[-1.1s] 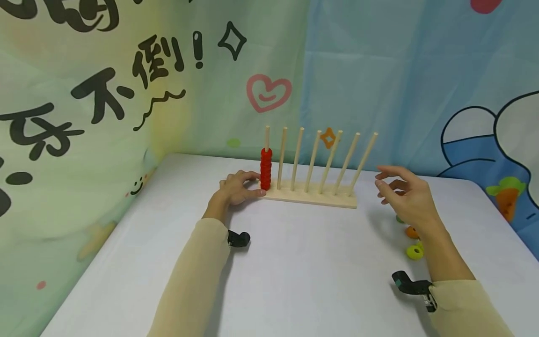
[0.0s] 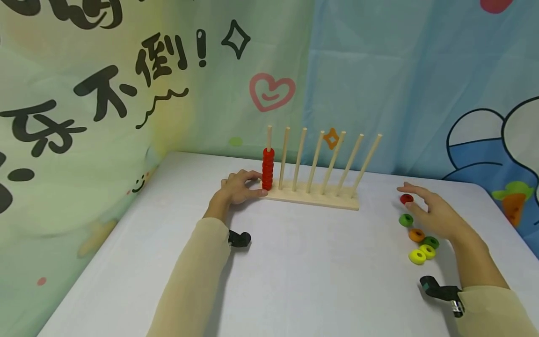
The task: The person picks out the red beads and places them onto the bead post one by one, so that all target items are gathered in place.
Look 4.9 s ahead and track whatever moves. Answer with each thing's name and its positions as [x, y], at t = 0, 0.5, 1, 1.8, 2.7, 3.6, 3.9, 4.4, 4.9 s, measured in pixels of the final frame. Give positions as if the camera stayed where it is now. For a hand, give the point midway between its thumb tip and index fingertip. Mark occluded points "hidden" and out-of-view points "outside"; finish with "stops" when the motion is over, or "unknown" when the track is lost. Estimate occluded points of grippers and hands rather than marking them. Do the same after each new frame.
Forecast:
red wooden bead: [407, 199] [406, 200] [410, 205] [417, 212] [425, 199] [393, 183] [378, 180] [364, 183] [345, 179]
right hand: [403, 194] [406, 197] [408, 205] [416, 212] [417, 192] [389, 184] [376, 182] [362, 184] [343, 180]

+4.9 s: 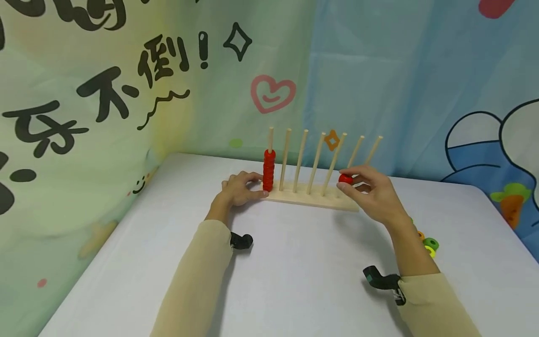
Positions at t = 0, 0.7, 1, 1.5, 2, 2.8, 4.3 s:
red wooden bead: [346, 180] [329, 176] [322, 172] [306, 170] [294, 161] [280, 148] [268, 148]
right hand: [344, 181] [329, 178] [322, 174] [305, 171] [295, 162] [282, 150] [275, 128]

